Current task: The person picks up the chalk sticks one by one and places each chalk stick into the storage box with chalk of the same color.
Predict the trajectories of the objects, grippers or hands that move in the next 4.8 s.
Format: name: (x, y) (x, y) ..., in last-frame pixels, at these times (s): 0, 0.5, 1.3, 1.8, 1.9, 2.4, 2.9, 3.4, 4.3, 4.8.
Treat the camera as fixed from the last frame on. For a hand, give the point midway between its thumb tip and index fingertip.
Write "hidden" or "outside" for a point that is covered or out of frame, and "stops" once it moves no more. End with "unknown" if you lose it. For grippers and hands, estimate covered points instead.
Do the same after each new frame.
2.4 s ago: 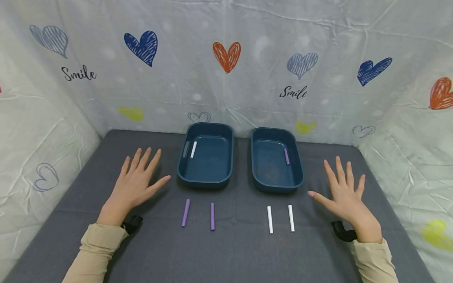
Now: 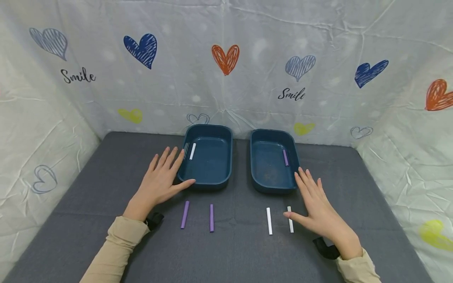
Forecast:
white chalk stick: (269, 221) (269, 221) (269, 221) (269, 221) (269, 221) (269, 218) (264, 214) (258, 207) (247, 191) (241, 182)
right hand: (275, 191) (266, 197) (254, 211) (253, 217) (253, 217) (253, 213) (248, 209) (242, 204) (232, 188) (227, 179)

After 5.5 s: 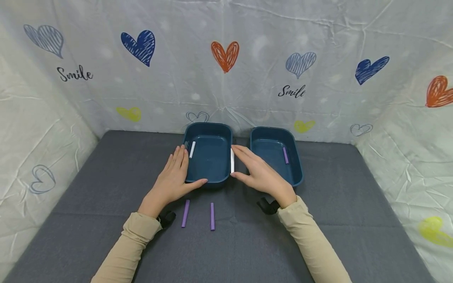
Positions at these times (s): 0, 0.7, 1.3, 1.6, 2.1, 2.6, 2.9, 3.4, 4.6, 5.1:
white chalk stick: (232, 160) (224, 147) (217, 147) (215, 146) (215, 143) (210, 146) (208, 147) stops
right hand: (219, 160) (211, 146) (203, 145) (201, 144) (200, 147) (196, 145) (194, 149) stops

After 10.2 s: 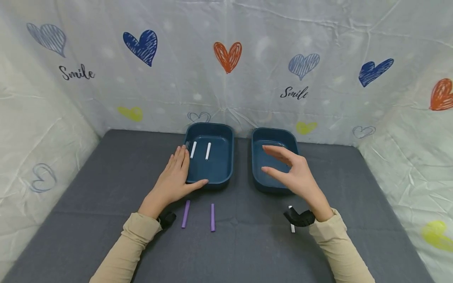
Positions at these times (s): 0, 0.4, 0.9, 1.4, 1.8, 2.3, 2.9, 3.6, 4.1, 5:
white chalk stick: (292, 219) (292, 219) (292, 219) (292, 219) (292, 219) (292, 218) (292, 216) (291, 209) (287, 205) (270, 193)
right hand: (250, 157) (272, 172) (283, 191) (276, 208) (275, 213) (273, 213) (274, 210) (275, 205) (271, 201) (255, 189)

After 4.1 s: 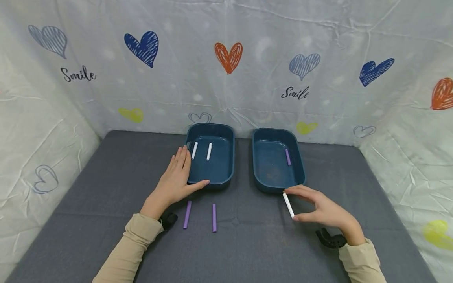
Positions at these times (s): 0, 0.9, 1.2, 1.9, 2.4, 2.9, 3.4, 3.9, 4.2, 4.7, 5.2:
white chalk stick: (289, 205) (272, 194) (261, 185) (246, 163) (235, 153) (228, 150) (226, 147) hidden hidden hidden hidden
right hand: (272, 202) (257, 190) (247, 181) (232, 161) (221, 151) (213, 149) (210, 146) (209, 148) stops

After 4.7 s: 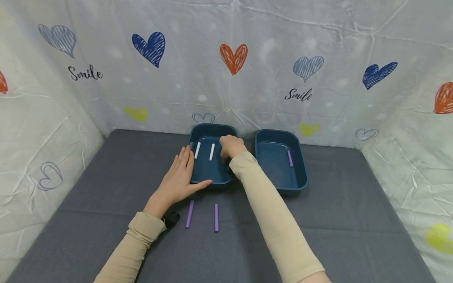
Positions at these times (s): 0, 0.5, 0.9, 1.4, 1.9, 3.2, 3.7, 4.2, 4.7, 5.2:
right hand: (211, 153) (211, 151) (212, 151) (212, 151) (212, 153) (207, 135) (217, 132) (237, 136) (272, 143) (296, 156)

